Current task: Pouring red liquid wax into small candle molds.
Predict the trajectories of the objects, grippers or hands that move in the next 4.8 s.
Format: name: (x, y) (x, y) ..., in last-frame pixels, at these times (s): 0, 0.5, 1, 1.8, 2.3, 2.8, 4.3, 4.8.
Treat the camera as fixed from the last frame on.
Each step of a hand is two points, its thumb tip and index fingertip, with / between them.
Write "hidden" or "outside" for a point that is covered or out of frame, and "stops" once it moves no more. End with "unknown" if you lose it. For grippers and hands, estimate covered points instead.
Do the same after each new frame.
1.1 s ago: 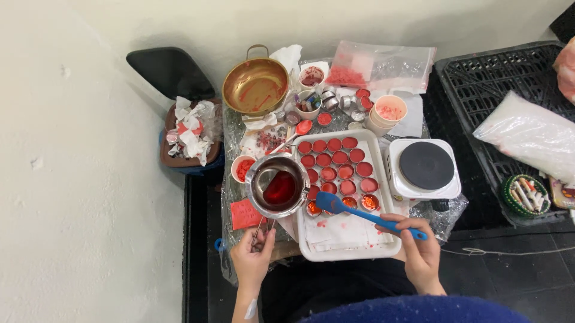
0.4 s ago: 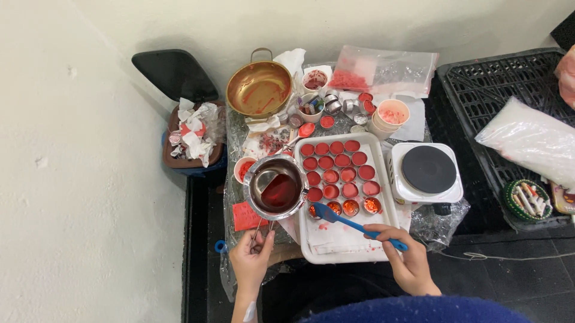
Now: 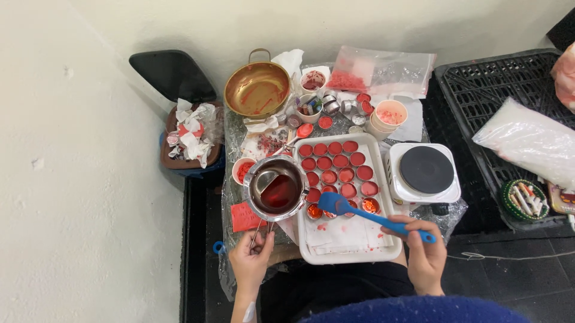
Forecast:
small steel melting pot: (276, 189) (280, 189) (294, 189) (310, 190) (305, 190) (302, 189) (327, 188) (326, 187)
blue silicone spatula: (372, 217) (386, 219) (389, 216) (369, 210) (395, 225) (393, 224) (409, 223) (413, 231)
left hand: (271, 234)/(263, 245) (274, 235)/(266, 245) (285, 235)/(274, 243) (297, 235)/(285, 242) (292, 234)/(281, 241) (290, 234)/(279, 242) (310, 230)/(297, 237) (311, 230)/(298, 236)
right hand: (413, 232)/(407, 226) (421, 238)/(416, 233) (433, 233)/(430, 227) (416, 219)/(408, 214) (441, 246)/(433, 238) (439, 245)/(433, 237) (459, 243)/(451, 236) (456, 257)/(449, 250)

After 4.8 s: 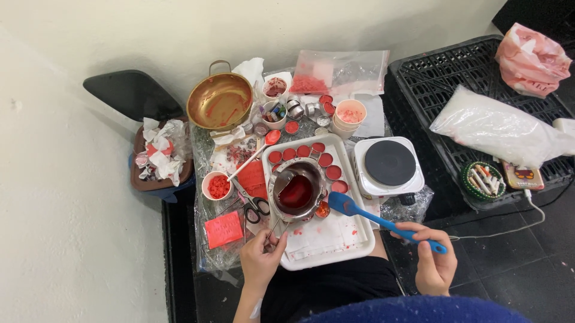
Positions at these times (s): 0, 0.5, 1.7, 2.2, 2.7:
small steel melting pot: (296, 189) (278, 189) (250, 197) (244, 199) (245, 198)
blue silicone spatula: (382, 222) (381, 219) (312, 201) (338, 213) (338, 210)
left hand: (286, 235)/(274, 242) (271, 236)/(260, 245) (248, 243)/(239, 253) stops
right hand: (422, 241)/(416, 235) (421, 233)/(415, 228) (353, 197)/(346, 196) (376, 218)/(369, 213) (376, 210)/(370, 209)

